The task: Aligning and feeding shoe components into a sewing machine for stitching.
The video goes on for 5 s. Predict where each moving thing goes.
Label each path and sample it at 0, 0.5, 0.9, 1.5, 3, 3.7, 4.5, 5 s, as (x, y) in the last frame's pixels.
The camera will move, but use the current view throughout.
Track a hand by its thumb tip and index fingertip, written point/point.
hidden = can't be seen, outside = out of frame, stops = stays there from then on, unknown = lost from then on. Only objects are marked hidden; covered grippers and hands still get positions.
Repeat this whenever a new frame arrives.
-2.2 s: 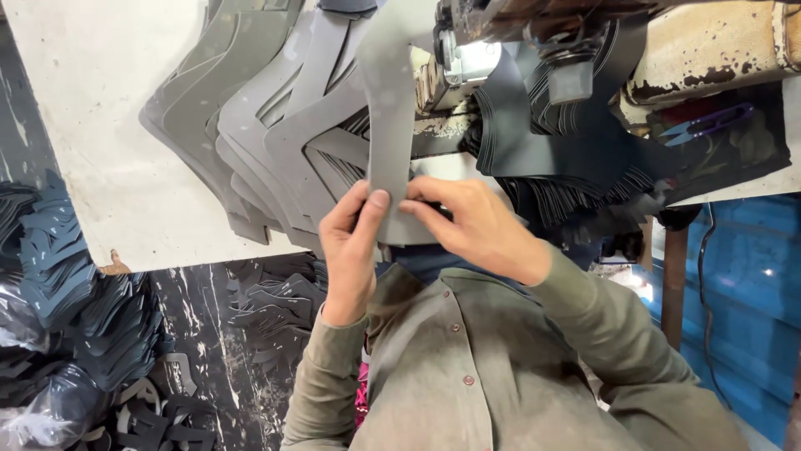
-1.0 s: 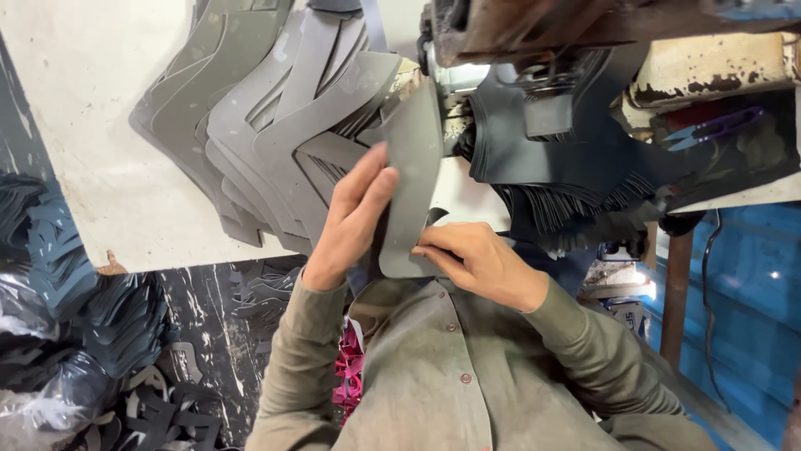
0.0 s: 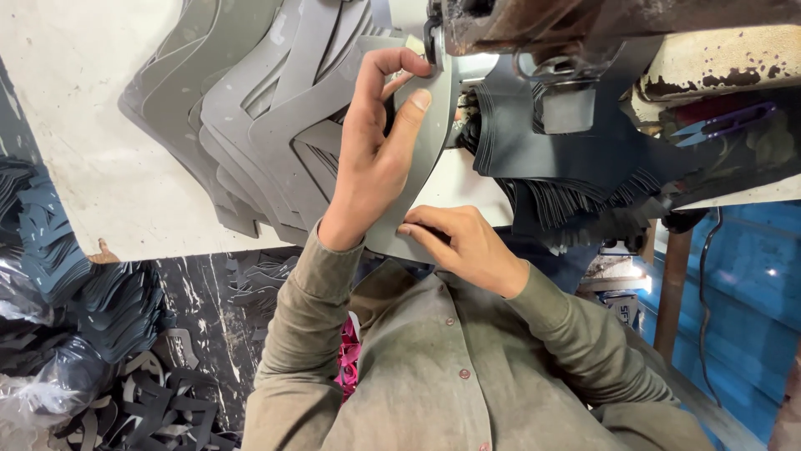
grey V-shaped shoe piece: (408, 190) (403, 190) (406, 187) (418, 182) (438, 106) (424, 87) (420, 86) (427, 95)
black V-shaped shoe piece: (392, 125) (385, 106) (385, 101) (391, 102) hidden (388, 118) (393, 155) (385, 120)
left hand: (424, 99)/(424, 75) (428, 105)/(414, 57) (431, 97)/(417, 53) (436, 94)/(424, 48) (412, 61)/(405, 24) (424, 104)/(409, 56) (391, 104)/(396, 75) (418, 125)/(410, 68)
right hand: (409, 232)/(407, 228) (418, 216)/(413, 211) (425, 209)/(420, 200) (439, 199)/(432, 190) (464, 127)/(470, 121) (452, 137)/(440, 138) (454, 128)/(433, 130) (443, 150)/(431, 153)

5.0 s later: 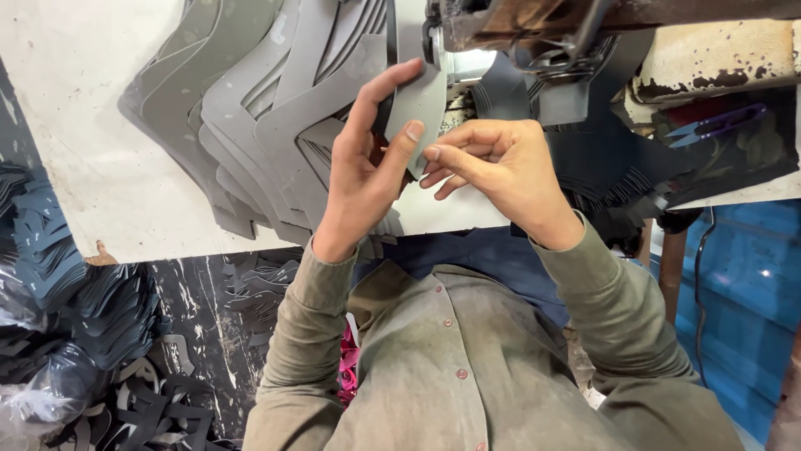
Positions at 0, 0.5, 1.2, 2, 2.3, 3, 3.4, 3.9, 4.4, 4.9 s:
grey V-shaped shoe piece: (423, 94) (404, 53) hidden hidden hidden hidden hidden hidden hidden hidden
grey V-shaped shoe piece: (277, 130) (277, 130) (328, 98) (298, 166) (386, 173) (431, 234) (416, 210) (401, 202) (410, 195) (411, 195)
black V-shaped shoe piece: hidden (592, 156) (524, 142) (464, 144) (449, 186) (416, 282) (395, 153) (386, 103) (390, 119) (392, 118)
left hand: (414, 123)/(406, 67) (418, 69)/(415, 42) (330, 125)/(294, 84) (270, 195)/(280, 189) (368, 187)/(379, 172) (430, 150)/(442, 114) (428, 131)/(431, 91) (419, 89)/(416, 71) (434, 116)/(422, 57) (434, 114)/(426, 61)
right hand: (440, 148)/(428, 152) (445, 105)/(438, 107) (522, 132)/(553, 118) (453, 182)/(445, 171) (417, 219)/(412, 209) (453, 260)/(447, 259) (412, 244)/(407, 241) (411, 232)/(407, 227) (419, 221)/(414, 219) (421, 221)/(416, 221)

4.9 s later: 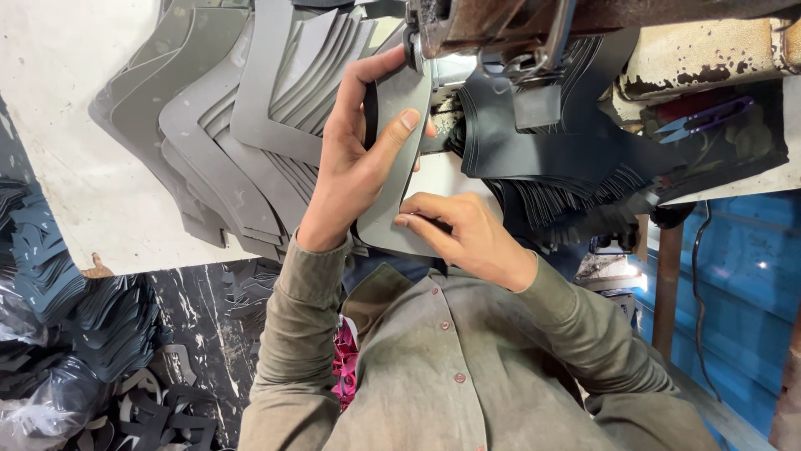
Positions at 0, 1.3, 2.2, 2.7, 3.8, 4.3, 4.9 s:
grey V-shaped shoe piece: (390, 194) (394, 196) (403, 144) (433, 108) (399, 98) (406, 103) (396, 60)
black V-shaped shoe piece: (370, 119) (373, 120) (384, 176) (382, 107) (368, 127) (370, 131) hidden
left hand: (414, 115)/(404, 62) (415, 114)/(404, 64) (421, 161)/(395, 118) (409, 110)/(389, 68) (398, 127)/(386, 80) (397, 138)/(384, 79) (404, 78)/(401, 50)
right hand: (406, 221)/(402, 221) (410, 221)/(406, 216) (439, 143)/(438, 129) (473, 118)/(470, 105) (434, 140)/(419, 141) (431, 154)/(420, 158) (431, 110)/(424, 111)

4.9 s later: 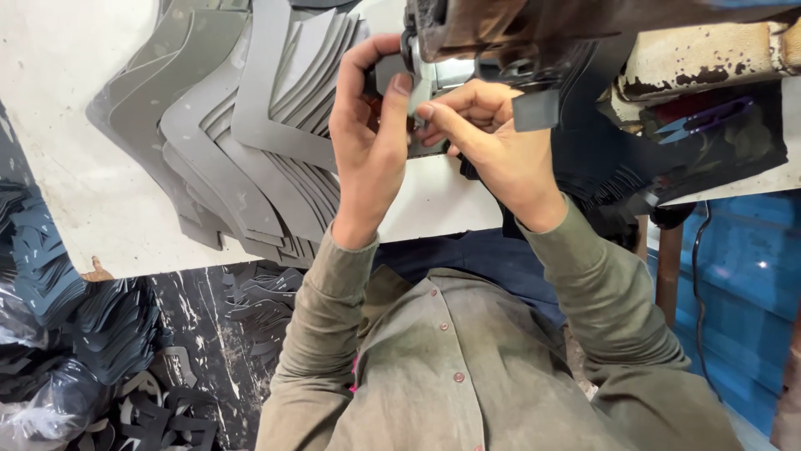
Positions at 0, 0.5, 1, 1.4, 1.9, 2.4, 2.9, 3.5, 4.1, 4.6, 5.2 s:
grey V-shaped shoe piece: (398, 63) (365, 25) hidden hidden hidden hidden hidden hidden hidden hidden hidden
grey V-shaped shoe piece: (252, 125) (252, 125) (252, 125) (252, 125) (252, 125) (252, 125) (212, 124) (221, 183) (348, 264) (348, 259) (338, 232)
bunch of black shoe pieces: (582, 150) (480, 126) (464, 125) (462, 123) (445, 214) (476, 202) (383, 223) stops
black V-shaped shoe piece: hidden hidden hidden hidden hidden hidden (486, 167) (425, 164) (339, 331) (320, 312) (308, 170)
left hand: (406, 81)/(402, 53) (346, 44)/(357, 24) unknown
right hand: (432, 113)/(425, 114) (470, 163)/(489, 113) (478, 176)/(486, 111) (502, 151)/(488, 110) (495, 277)/(464, 228) (512, 221)/(530, 177) (501, 168)/(508, 162) (404, 206)/(402, 199) (377, 295)/(373, 281) (371, 292)/(373, 288) (341, 268)/(343, 264)

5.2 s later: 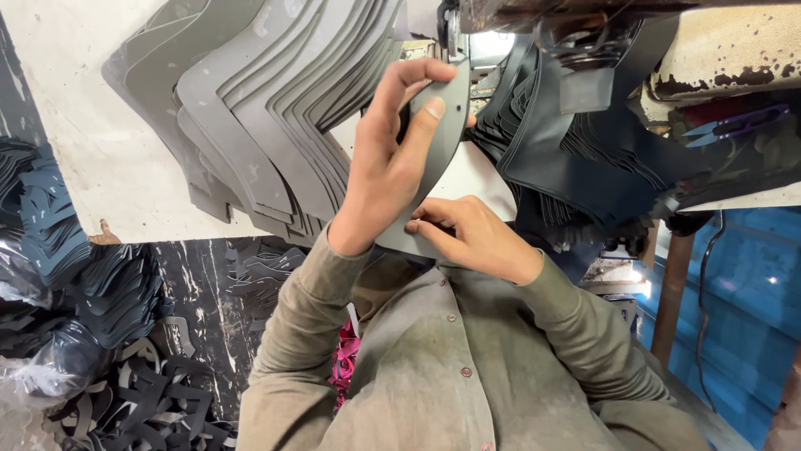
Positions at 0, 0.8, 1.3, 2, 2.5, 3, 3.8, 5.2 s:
grey V-shaped shoe piece: (421, 190) (428, 179) (449, 118) (491, 76) (463, 60) (457, 61) (441, 51) outside
black V-shaped shoe piece: (403, 123) (405, 84) (421, 168) (421, 65) (414, 77) (413, 70) (403, 60) (403, 7)
left hand: (435, 107)/(444, 75) (445, 71)/(438, 34) (458, 141)/(439, 96) (445, 63)/(435, 24) (439, 75)/(435, 21) (440, 74)/(442, 26) (433, 83)/(423, 29) outside
right hand: (416, 229)/(415, 227) (451, 191)/(444, 184) (479, 139)/(478, 121) (510, 90)/(524, 75) (468, 128)/(460, 126) (477, 96)/(458, 96) (472, 95)/(454, 93) (526, 79)/(517, 73)

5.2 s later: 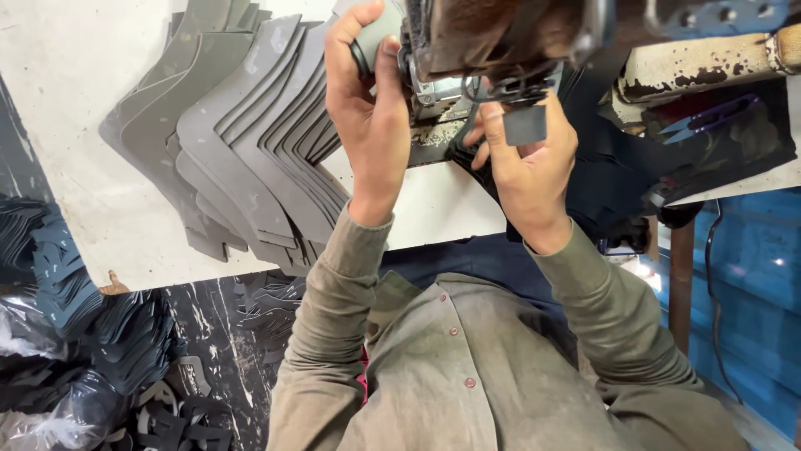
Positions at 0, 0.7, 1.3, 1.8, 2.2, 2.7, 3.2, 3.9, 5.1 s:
olive-grey V-shaped shoe piece: hidden (158, 121) (172, 191) (399, 253) (412, 249) (391, 232) (400, 212) (397, 213) (408, 164)
black V-shaped shoe piece: hidden (539, 148) (475, 147) (392, 296) (390, 294) (376, 143) (378, 138) (377, 141) (389, 204)
left hand: (390, 44)/(382, 24) (225, 146)/(185, 128) (182, 207)/(183, 196) (360, 195)/(390, 173) (411, 173)/(417, 131) (404, 136)/(405, 104) (416, 132)/(398, 84) (411, 136)/(397, 90) (424, 175)/(398, 140)
right hand: (477, 109)/(471, 103) (535, 159)/(561, 152) (462, 185)/(458, 183) (431, 270)/(429, 261) (432, 274)/(432, 265) (405, 255)/(406, 251) (420, 228)/(415, 219) (417, 225)/(413, 220) (443, 176)/(439, 164)

